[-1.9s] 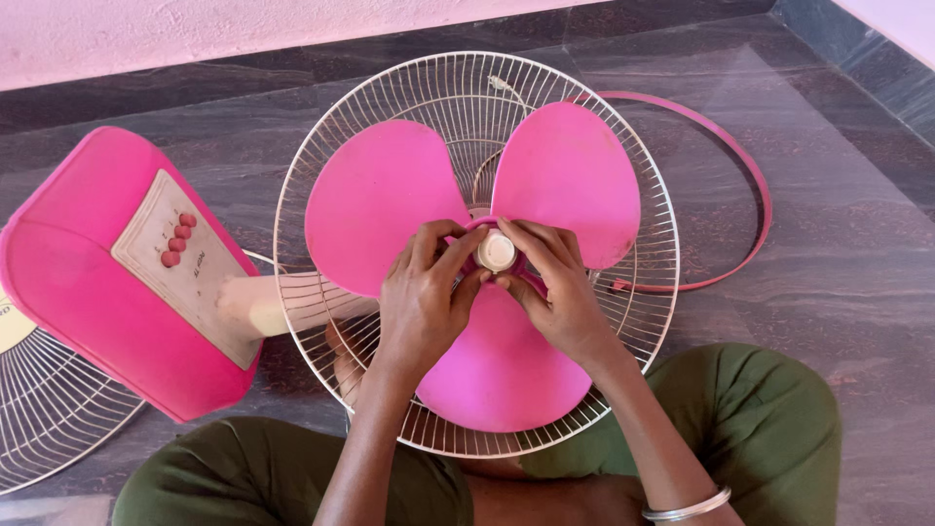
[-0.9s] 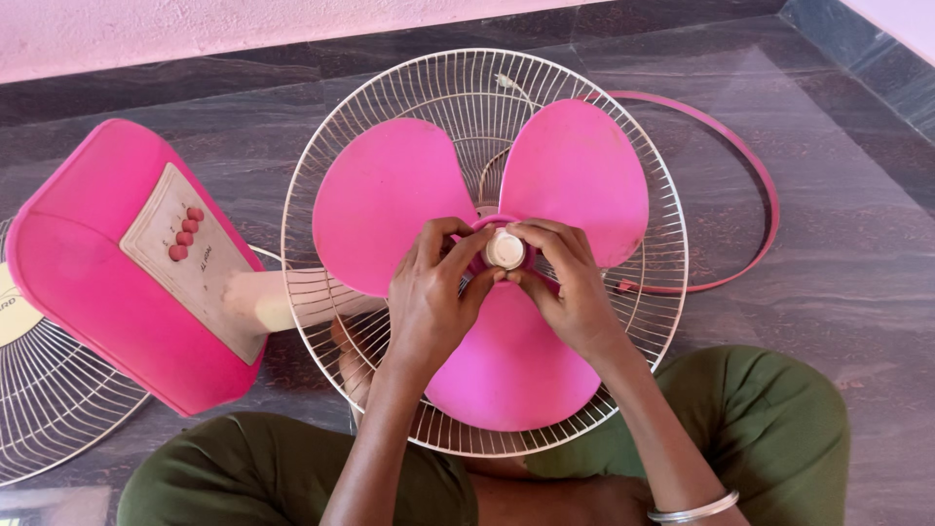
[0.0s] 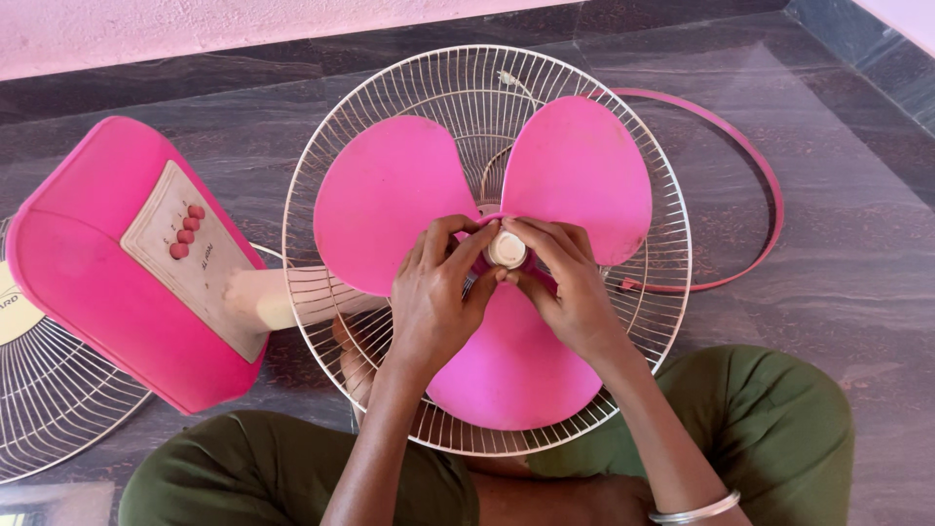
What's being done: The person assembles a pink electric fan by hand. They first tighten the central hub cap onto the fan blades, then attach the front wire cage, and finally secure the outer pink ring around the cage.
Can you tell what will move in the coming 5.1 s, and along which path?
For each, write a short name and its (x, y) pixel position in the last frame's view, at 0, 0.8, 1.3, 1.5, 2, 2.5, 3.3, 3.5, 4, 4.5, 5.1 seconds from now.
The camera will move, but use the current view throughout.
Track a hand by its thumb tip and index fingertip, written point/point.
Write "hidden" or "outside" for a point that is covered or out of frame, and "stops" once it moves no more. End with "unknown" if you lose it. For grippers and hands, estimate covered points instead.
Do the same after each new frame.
left hand: (501, 276)/(492, 225) (496, 273)/(492, 228) (481, 266)/(485, 232) (486, 266)/(486, 227) (492, 268)/(483, 230) stops

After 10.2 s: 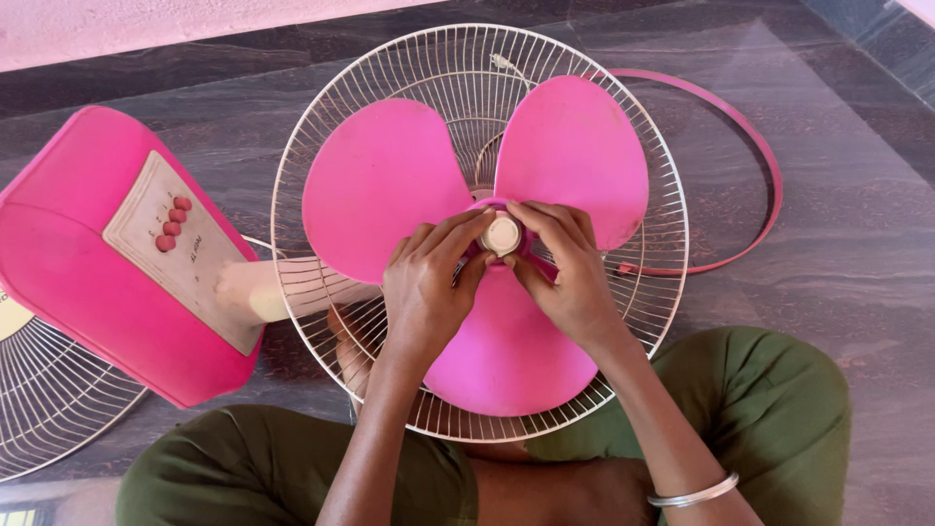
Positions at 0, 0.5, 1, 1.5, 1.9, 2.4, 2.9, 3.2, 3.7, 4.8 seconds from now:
left hand: (487, 259)/(486, 213) (491, 259)/(486, 209) (491, 259)/(479, 215) (493, 260)/(481, 218) (495, 258)/(483, 226) (490, 260)/(478, 232) (491, 262)/(480, 231) (491, 260)/(477, 225) (494, 261)/(483, 230) (490, 261)/(475, 235)

